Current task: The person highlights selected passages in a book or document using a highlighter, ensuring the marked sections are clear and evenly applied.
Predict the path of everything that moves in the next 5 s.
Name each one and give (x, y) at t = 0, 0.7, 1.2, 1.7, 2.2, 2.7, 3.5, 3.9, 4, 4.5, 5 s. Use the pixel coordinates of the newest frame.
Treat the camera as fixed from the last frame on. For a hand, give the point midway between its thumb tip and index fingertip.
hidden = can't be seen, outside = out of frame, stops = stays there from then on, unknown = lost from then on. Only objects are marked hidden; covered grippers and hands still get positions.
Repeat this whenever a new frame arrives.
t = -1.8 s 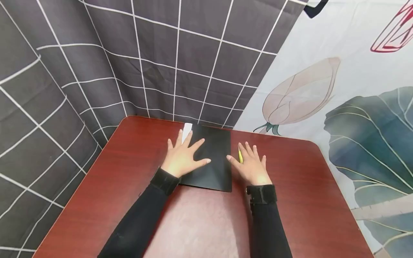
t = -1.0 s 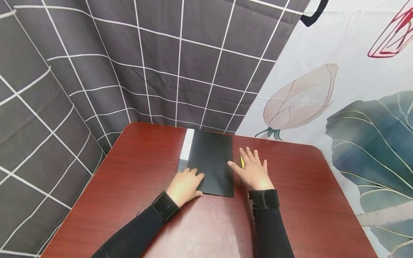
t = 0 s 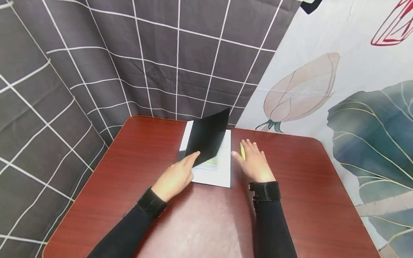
black folder with clipped paper: (206, 150) (197, 153) (189, 153) (185, 152) (187, 154) (189, 156) stops
left hand: (197, 163) (166, 159) (150, 156) (129, 155) (133, 166) (142, 172) (158, 173) (187, 174) (194, 173) (202, 174) (202, 175)
right hand: (240, 146) (220, 177) (221, 178) (225, 180) (229, 180) (233, 180) (235, 181) (235, 181) (236, 181) (236, 181) (256, 159)

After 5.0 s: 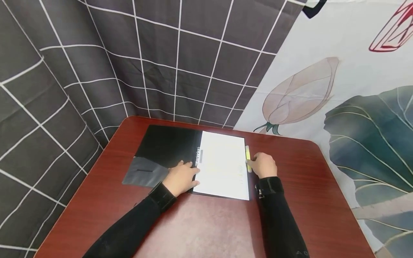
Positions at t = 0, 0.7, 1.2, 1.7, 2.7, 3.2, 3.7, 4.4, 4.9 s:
yellow highlighter: (248, 158) (252, 156) (241, 157) (227, 157) (250, 154) (260, 153) (258, 151) (261, 151) (262, 150)
clear highlighter cap: (247, 148) (245, 149) (227, 154) (214, 156) (201, 168) (196, 173) (193, 206) (184, 202) (184, 202)
left hand: (201, 177) (201, 178) (209, 158) (220, 160) unknown
right hand: (254, 161) (256, 160) (238, 158) (231, 161) unknown

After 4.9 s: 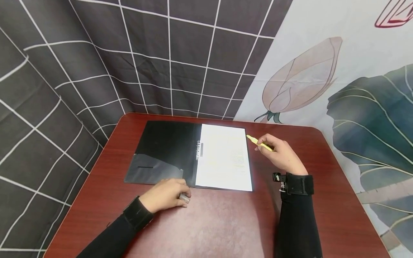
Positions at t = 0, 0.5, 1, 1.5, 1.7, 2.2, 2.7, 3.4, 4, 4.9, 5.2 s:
black folder with clipped paper: (189, 153) (189, 153) (189, 153) (189, 153) (190, 150) (189, 147) (188, 145) stops
yellow highlighter: (260, 143) (259, 140) (257, 137) (252, 141) (248, 149) (237, 156) (231, 157) (231, 157) (227, 156) stops
left hand: (190, 203) (196, 182) (211, 178) (207, 181) (211, 182) (213, 176) (210, 174) stops
right hand: (262, 148) (259, 147) (253, 139) (247, 138) (242, 149) (232, 156) (227, 157) (228, 159) (226, 158) stops

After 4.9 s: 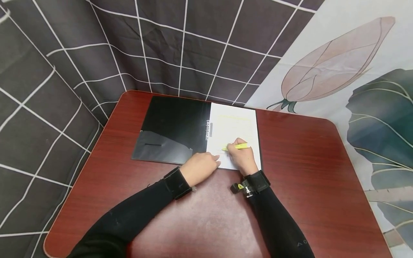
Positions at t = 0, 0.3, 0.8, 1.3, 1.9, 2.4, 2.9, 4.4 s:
yellow highlighter: (237, 147) (238, 147) (239, 147) (241, 148) (243, 148) (245, 148) (248, 149) (258, 149)
right hand: (234, 150) (235, 150) (237, 151) (238, 151) (241, 151) (243, 151) (245, 152) (254, 153)

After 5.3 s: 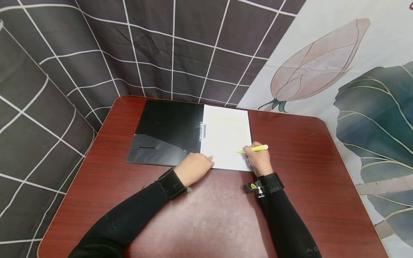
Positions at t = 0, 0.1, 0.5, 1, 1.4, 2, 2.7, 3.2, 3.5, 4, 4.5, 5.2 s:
yellow highlighter: (254, 149) (255, 149) (258, 149) (262, 150) (264, 150) (239, 144) (224, 146) (224, 147) (227, 147) (229, 148) (233, 148) (240, 147)
right hand: (251, 152) (252, 152) (255, 152) (259, 153) (259, 153) (234, 143) (219, 149) (220, 150) (222, 150) (225, 151) (229, 151) (234, 148)

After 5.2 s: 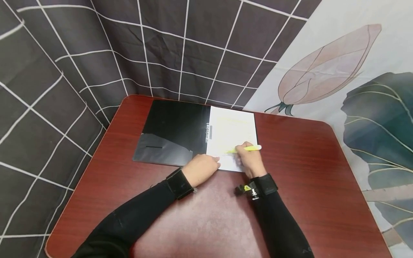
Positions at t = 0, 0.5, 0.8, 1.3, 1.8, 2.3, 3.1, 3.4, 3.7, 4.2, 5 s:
yellow highlighter: (247, 149) (237, 150) (236, 151) (235, 151) (236, 151) (240, 152) (245, 153) (247, 152) (249, 152) (253, 153) (261, 155)
right hand: (241, 150) (233, 152) (231, 153) (232, 154) (233, 155) (236, 155) (242, 156) (243, 156) (245, 156) (248, 157) (256, 157)

